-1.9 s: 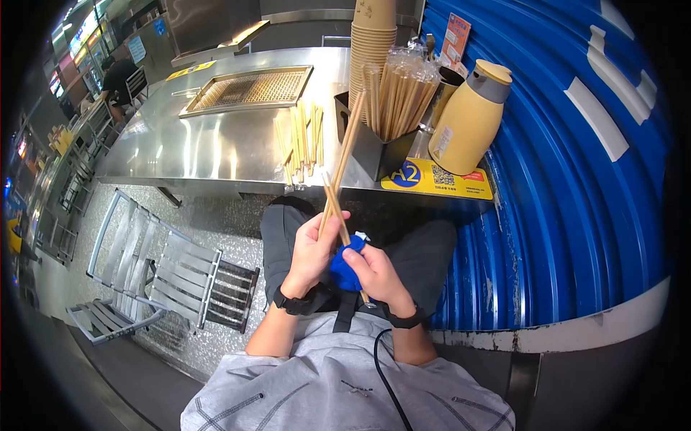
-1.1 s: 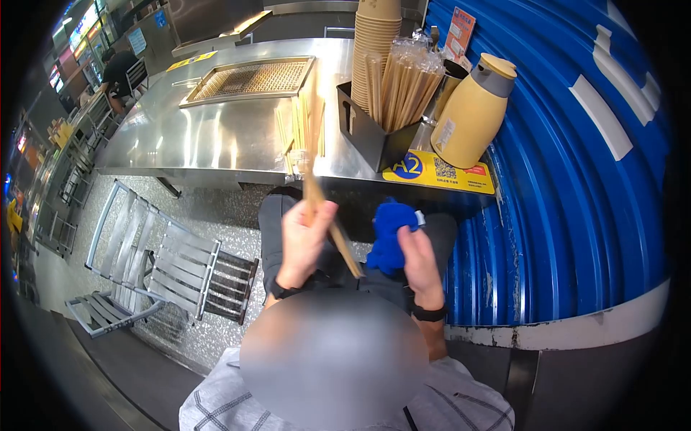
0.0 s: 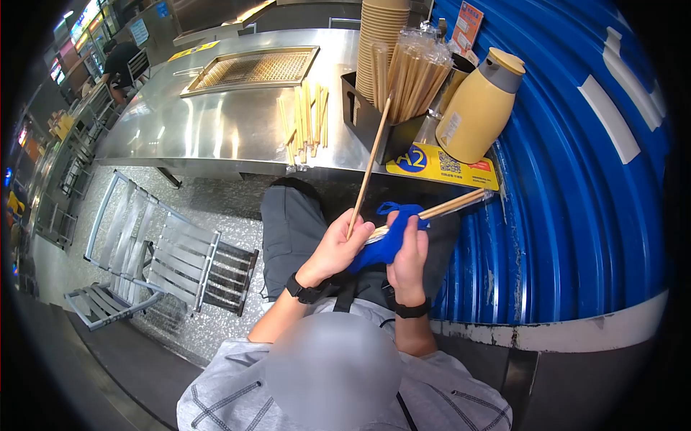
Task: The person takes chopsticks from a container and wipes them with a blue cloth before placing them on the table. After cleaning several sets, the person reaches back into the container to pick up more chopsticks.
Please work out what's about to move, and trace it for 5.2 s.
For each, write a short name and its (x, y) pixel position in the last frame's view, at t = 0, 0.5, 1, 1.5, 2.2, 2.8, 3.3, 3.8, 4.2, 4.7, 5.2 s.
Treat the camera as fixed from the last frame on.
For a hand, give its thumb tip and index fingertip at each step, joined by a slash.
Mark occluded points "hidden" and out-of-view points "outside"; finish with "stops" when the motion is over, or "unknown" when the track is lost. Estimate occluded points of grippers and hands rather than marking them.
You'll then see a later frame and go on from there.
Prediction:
blue cloth: (389, 237) (440, 235) (412, 239) (399, 228) (398, 220) (395, 219) (439, 214) (383, 225) (359, 235) (368, 243) (394, 237)
wrapped pair of wooden chopsticks: (425, 214) (356, 203) (305, 118) (311, 121) stops
wrapped pair of wooden chopsticks: (369, 167) (280, 144) (279, 116) (349, 138) (422, 203) (423, 196) (414, 221) (402, 208) (350, 227) (308, 188) (267, 185)
left hand: (373, 225)/(361, 233) (284, 203)/(276, 209) (280, 131)/(276, 143) (325, 189)/(329, 207) (371, 233)/(352, 256) (371, 221)/(370, 239) (364, 234)/(357, 248) (345, 213)/(350, 214) (336, 205)/(343, 205) (307, 189)/(316, 183) (264, 181)/(273, 184)
right hand: (417, 217)/(401, 214) (480, 220)/(469, 209) (449, 217)/(436, 210) (438, 213)/(416, 197) (425, 202)/(409, 201) (413, 209)/(392, 201) (468, 199)/(448, 191) (395, 213)/(374, 217) (349, 235)/(348, 248) (359, 239)/(357, 247) (414, 210)/(393, 216)

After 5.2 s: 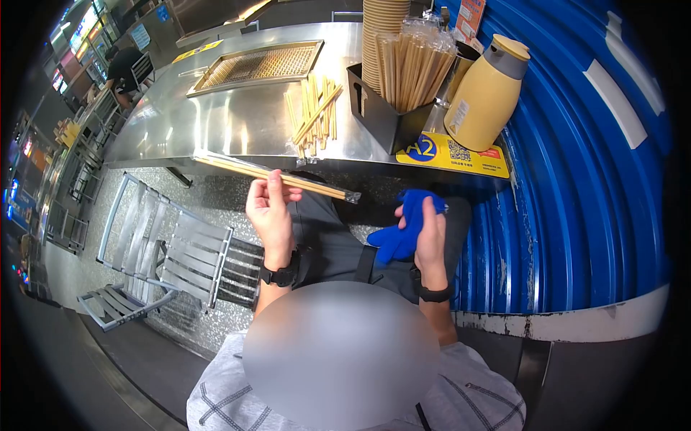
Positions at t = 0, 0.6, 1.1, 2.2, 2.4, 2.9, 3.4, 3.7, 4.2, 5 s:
blue cloth: (406, 226) (382, 226) (384, 230) (427, 212) (434, 197) (418, 213) (409, 189) (393, 204) (437, 197) (425, 205)
wrapped pair of wooden chopsticks: (278, 178) (324, 176) (332, 158) (315, 118) stops
left hand: (275, 174)/(284, 177) (342, 191)/(347, 190) (362, 202)/(368, 200) (411, 200)/(410, 201) (413, 207)/(410, 193) (401, 185)/(398, 178) (391, 176)/(394, 173) (412, 170)/(414, 165) (432, 201)/(442, 187) (345, 23)/(335, 17)
right hand: (425, 198)/(404, 205) (373, 223)/(376, 222) (382, 222)/(379, 228) (483, 204)/(463, 178) (473, 202)/(455, 178) (456, 180)/(455, 171) (433, 176)/(446, 157) (405, 195)/(406, 190) (441, 200)/(421, 180) (449, 207)/(427, 179)

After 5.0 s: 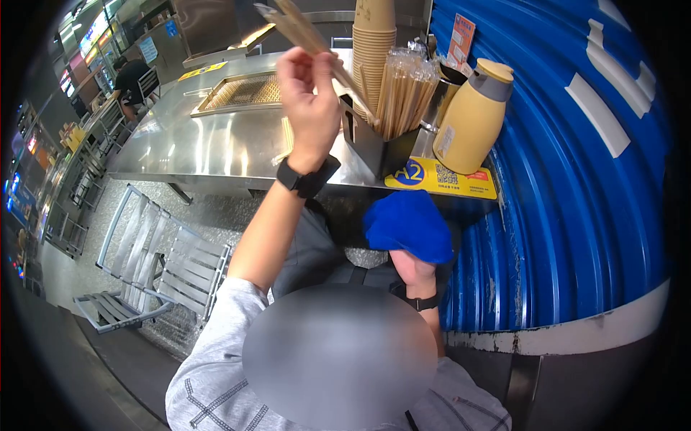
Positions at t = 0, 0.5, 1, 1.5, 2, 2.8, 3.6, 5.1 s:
blue cloth: (407, 225) (402, 233) (425, 224) (409, 229) (392, 234) (403, 227) (410, 223) (386, 237)
bunch of wrapped wooden chopsticks: (318, 54) (403, 218) (423, 222) (416, 216) (417, 205) (418, 206) (415, 222) (408, 202)
left hand: (329, 60)/(321, 54) (387, 234)/(390, 227) (373, 239)/(372, 244) (366, 236)/(365, 248) (370, 239)/(368, 255) (378, 241)/(369, 259) (377, 241)/(377, 244) (369, 233)/(365, 248)
right hand: (429, 227)/(411, 201) (390, 231)/(394, 217) (440, 217)/(426, 209) (422, 218)/(419, 214) (393, 231)/(388, 227) (405, 217)/(396, 220) (427, 210)/(408, 215) (388, 227)/(384, 222)

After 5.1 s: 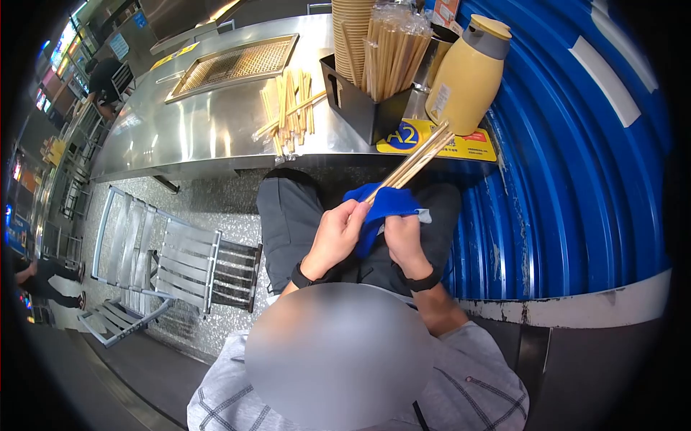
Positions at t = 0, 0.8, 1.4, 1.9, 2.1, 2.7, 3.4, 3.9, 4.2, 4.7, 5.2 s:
blue cloth: (384, 209) (393, 197) (380, 192) (346, 230) (357, 243) (374, 203) (368, 217) (365, 225) (374, 227) (382, 224) (381, 226)
bunch of wrapped wooden chopsticks: (406, 169) (415, 173) (405, 145) (300, 173) (291, 184) (332, 175) (328, 186) (298, 152) (263, 133) (278, 106) (278, 106)
left hand: (365, 206)/(362, 222) (370, 210)/(370, 226) (369, 212)/(366, 216) (307, 167)/(323, 171) (276, 161)/(294, 166) (341, 175)/(345, 178) (332, 181)/(338, 181) (340, 188)/(350, 184) (285, 136)/(292, 147) (325, 77)/(310, 67) (369, 72)/(358, 68)
right hand: (386, 198)/(381, 193) (413, 178)/(405, 175) (384, 185)/(375, 187) (350, 216)/(346, 219) (363, 229)/(359, 231) (356, 227)/(350, 213) (362, 228)/(353, 217) (367, 222)/(360, 221) (386, 209)/(377, 210) (395, 205)/(383, 206) (398, 209)/(385, 210)

